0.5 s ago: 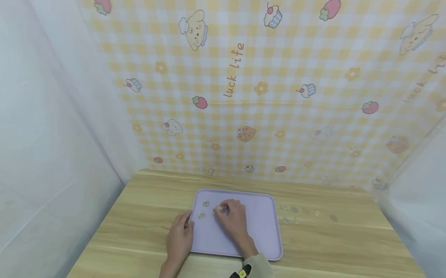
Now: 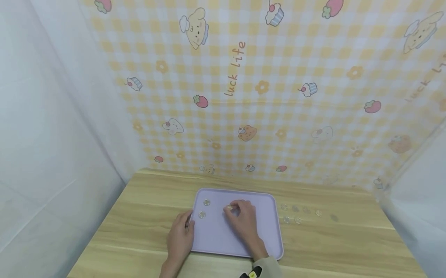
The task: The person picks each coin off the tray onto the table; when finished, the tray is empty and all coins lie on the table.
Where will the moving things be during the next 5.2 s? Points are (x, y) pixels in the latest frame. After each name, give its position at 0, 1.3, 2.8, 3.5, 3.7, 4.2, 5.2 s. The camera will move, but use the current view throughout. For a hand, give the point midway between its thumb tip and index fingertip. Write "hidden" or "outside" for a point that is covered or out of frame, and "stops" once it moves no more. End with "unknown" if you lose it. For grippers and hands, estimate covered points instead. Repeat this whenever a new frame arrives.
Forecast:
silver coin: (229, 207) (273, 213) (307, 221) (307, 221) stops
right hand: (224, 210) (269, 214) (306, 222) (307, 222) (308, 222) (313, 221) (293, 221)

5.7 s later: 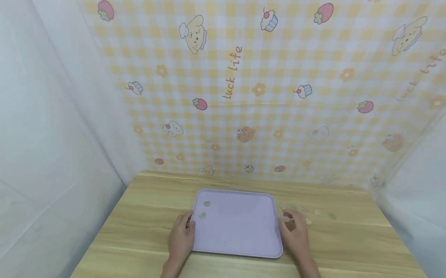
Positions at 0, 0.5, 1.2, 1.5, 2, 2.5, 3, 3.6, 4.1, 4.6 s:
right hand: (279, 218) (259, 213) (225, 208) (212, 206) (204, 203) (203, 204) (204, 206) (204, 207) stops

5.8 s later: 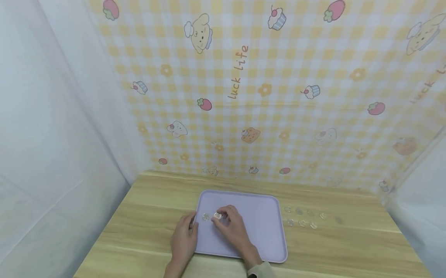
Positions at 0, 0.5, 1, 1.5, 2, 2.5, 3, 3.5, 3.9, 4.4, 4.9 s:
silver coin: (217, 215) (234, 214) (266, 214) (293, 218) (328, 225) (323, 228) stops
right hand: (211, 219) (229, 217) (260, 216) (290, 219) (326, 225) (325, 228) (324, 228) (323, 229) (326, 228) (331, 226) (324, 225)

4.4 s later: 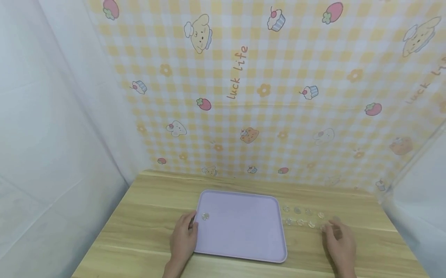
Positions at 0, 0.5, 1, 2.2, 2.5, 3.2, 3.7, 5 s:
right hand: (329, 225) (322, 224) (300, 222) (274, 216) (262, 215) (230, 215) (210, 216) (202, 218)

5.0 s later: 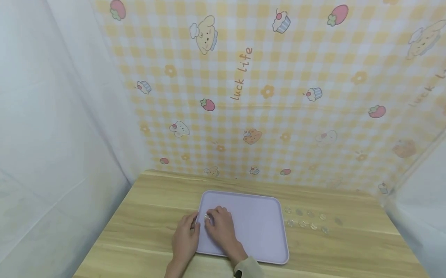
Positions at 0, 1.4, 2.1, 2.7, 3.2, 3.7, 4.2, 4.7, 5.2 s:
silver coin: (208, 217) (206, 220) (208, 220) (221, 215) (242, 206) (272, 204) (303, 214) (330, 226) (338, 230)
right hand: (204, 218) (203, 222) (207, 222) (217, 217) (239, 207) (270, 205) (304, 214) (331, 225) (340, 232)

